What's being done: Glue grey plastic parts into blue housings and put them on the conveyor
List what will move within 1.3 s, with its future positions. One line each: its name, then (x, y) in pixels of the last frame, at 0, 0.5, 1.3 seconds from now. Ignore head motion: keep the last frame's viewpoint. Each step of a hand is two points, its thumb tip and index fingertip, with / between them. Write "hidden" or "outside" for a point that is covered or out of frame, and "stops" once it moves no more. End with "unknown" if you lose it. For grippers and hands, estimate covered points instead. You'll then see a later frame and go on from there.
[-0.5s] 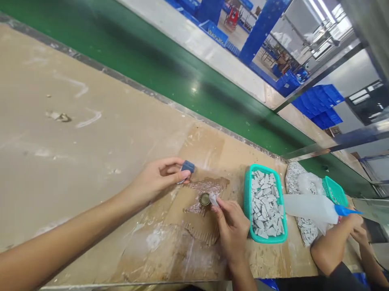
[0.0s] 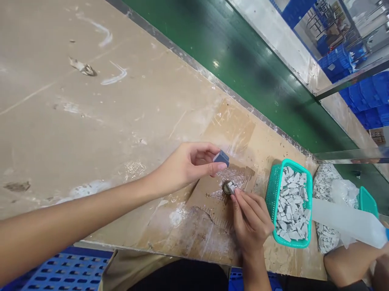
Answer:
blue plastic housing: (221, 159) (224, 169) (225, 200)
small grey plastic part: (232, 188) (234, 189) (232, 200)
left hand: (229, 168)/(224, 164) (229, 181)/(227, 174) (230, 212)/(229, 208)
right hand: (236, 199)/(233, 191) (239, 201)/(238, 193) (239, 213)/(238, 203)

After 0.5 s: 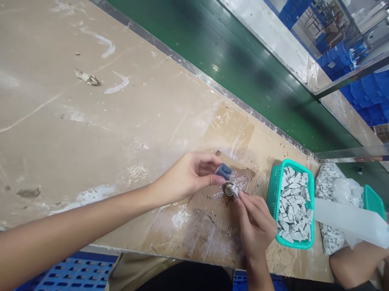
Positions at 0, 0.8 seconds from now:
blue plastic housing: (224, 171) (226, 202)
small grey plastic part: (235, 191) (232, 202)
left hand: (229, 184)/(227, 176) (230, 214)/(230, 210)
right hand: (240, 202)/(239, 194) (240, 215)/(238, 205)

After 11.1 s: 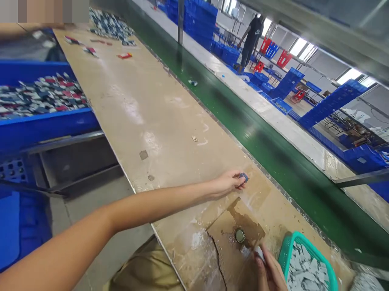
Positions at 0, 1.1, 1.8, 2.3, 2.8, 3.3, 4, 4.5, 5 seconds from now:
blue plastic housing: (243, 177) (235, 188) (258, 224) (262, 220) (261, 216) (283, 156) (273, 146) stops
small grey plastic part: (259, 253) (234, 225) (264, 226) (264, 217) (265, 208) (284, 157) (275, 148) stops
blue plastic housing: hidden (329, 216) (329, 216) (329, 216) (329, 216) (329, 216) (318, 200) (310, 190) (299, 169)
left hand: (250, 178)/(247, 179) (252, 198)/(249, 198) (252, 239)/(256, 232) (259, 235)/(252, 227) (260, 206)/(250, 198) (276, 154)/(272, 152) (305, 196)/(306, 187) (291, 185)/(288, 183) (284, 165)/(280, 165)
right hand: (258, 256)/(258, 245) (243, 243)/(242, 229) (262, 248)/(266, 232) (256, 237)/(255, 216) (300, 253)/(298, 238) (289, 267)/(280, 253) unknown

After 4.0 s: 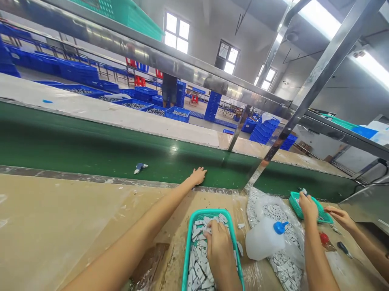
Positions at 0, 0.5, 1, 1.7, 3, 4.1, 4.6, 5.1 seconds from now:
blue plastic housing: (193, 181) (185, 178) (150, 173) (88, 232) (101, 247) outside outside outside
small grey plastic part: hidden (216, 219) (218, 216) (160, 272) (180, 269) outside outside (149, 281)
left hand: (208, 178)/(207, 171) (190, 180)/(190, 179) (167, 171)/(166, 173) (100, 232)/(102, 227) (106, 255)/(108, 248) outside outside/(106, 287) (81, 282)/(104, 264)

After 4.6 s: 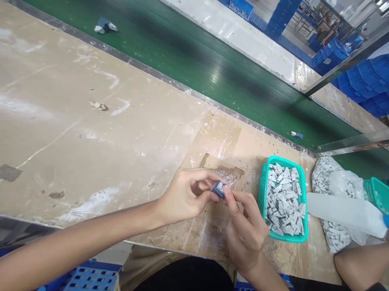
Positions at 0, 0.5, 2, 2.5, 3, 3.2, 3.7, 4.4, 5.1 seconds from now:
blue plastic housing: (218, 189) (212, 183) (209, 170) (203, 160) (203, 81) (199, 78) (180, 63) stops
small grey plastic part: (221, 187) (219, 179) (214, 167) (212, 162) (208, 84) (204, 82) (186, 65) stops
blue plastic housing: (298, 136) (298, 136) (298, 136) (298, 136) (298, 136) (298, 136) (302, 107) (271, 180) (93, 174)
small grey plastic part: hidden hidden hidden hidden hidden hidden hidden (289, 175) (222, 185)
left hand: (219, 196)/(224, 187) (220, 183)/(224, 172) (218, 180)/(226, 172) (227, 170)/(231, 173) (224, 83)/(223, 78) (222, 76)/(216, 73) (251, 110)/(250, 106) (218, 143)/(218, 137) (202, 141)/(204, 133)
right hand: (233, 205)/(225, 192) (226, 195)/(233, 171) (255, 200)/(255, 183) (294, 189)/(288, 178) (286, 185)/(281, 177) (270, 189)/(272, 177) (275, 185)/(272, 173) (293, 180)/(278, 170) (226, 195)/(227, 183)

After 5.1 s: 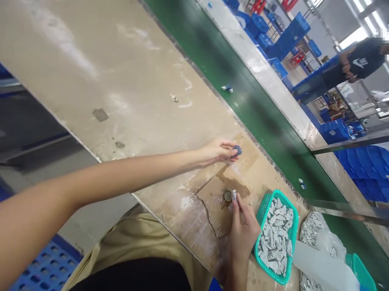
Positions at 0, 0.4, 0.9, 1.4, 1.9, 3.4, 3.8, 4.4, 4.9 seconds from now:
blue plastic housing: (237, 150) (227, 154) (230, 159) (242, 198) (244, 192) (271, 180) (279, 137) (282, 124) (282, 124)
small grey plastic part: (234, 195) (225, 194) (225, 193) (252, 205) (247, 193) (273, 177) (279, 140) (285, 126) (285, 126)
blue plastic housing: (303, 186) (303, 186) (303, 186) (303, 186) (303, 186) (303, 186) (303, 186) (256, 133) (248, 141)
left hand: (241, 154)/(239, 149) (241, 159)/(240, 152) (240, 166)/(241, 160) (242, 215)/(244, 202) (241, 206)/(240, 197) (235, 167)/(236, 165) (258, 134)/(252, 126) (270, 134)/(268, 132) (262, 145)/(267, 151)
right hand: (235, 205)/(238, 195) (230, 204)/(231, 196) (231, 204)/(231, 196) (251, 219)/(255, 211) (242, 213)/(246, 201) (286, 220)/(281, 209) (270, 211)/(267, 205) (287, 210)/(281, 208) (303, 222)/(283, 211)

